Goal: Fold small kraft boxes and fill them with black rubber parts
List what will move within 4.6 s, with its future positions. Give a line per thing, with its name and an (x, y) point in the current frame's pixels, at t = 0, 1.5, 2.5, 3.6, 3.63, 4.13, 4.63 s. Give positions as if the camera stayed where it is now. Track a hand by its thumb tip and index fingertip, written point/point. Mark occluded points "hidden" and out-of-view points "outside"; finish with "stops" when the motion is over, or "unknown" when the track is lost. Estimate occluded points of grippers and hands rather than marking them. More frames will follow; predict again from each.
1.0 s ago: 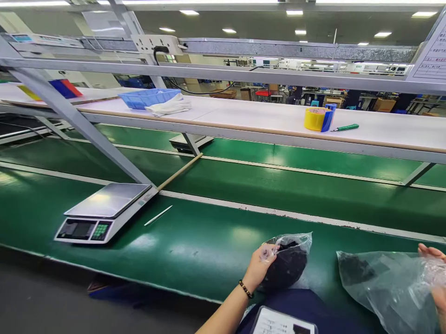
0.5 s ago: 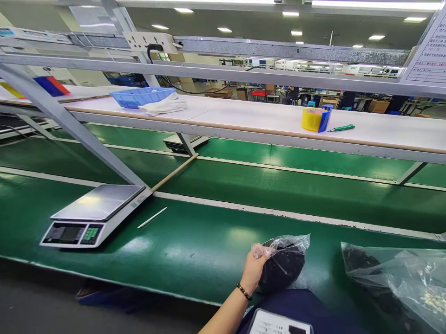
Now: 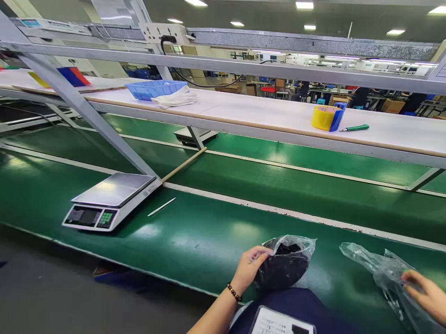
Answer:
small clear bag of black rubber parts: (285, 264) (278, 264) (307, 238) (309, 264) stops
left hand: (269, 254)/(271, 254) (253, 248)/(260, 248) (321, 262)/(321, 272) (289, 255)/(283, 268) (288, 256)/(283, 271) (292, 243)/(291, 254) (301, 243)/(301, 258)
right hand: (397, 283)/(395, 274) (307, 238)/(301, 240) (308, 263)/(308, 245) (341, 267)/(329, 273) (340, 267)/(329, 274) (336, 255)/(333, 268) (314, 289)/(312, 255)

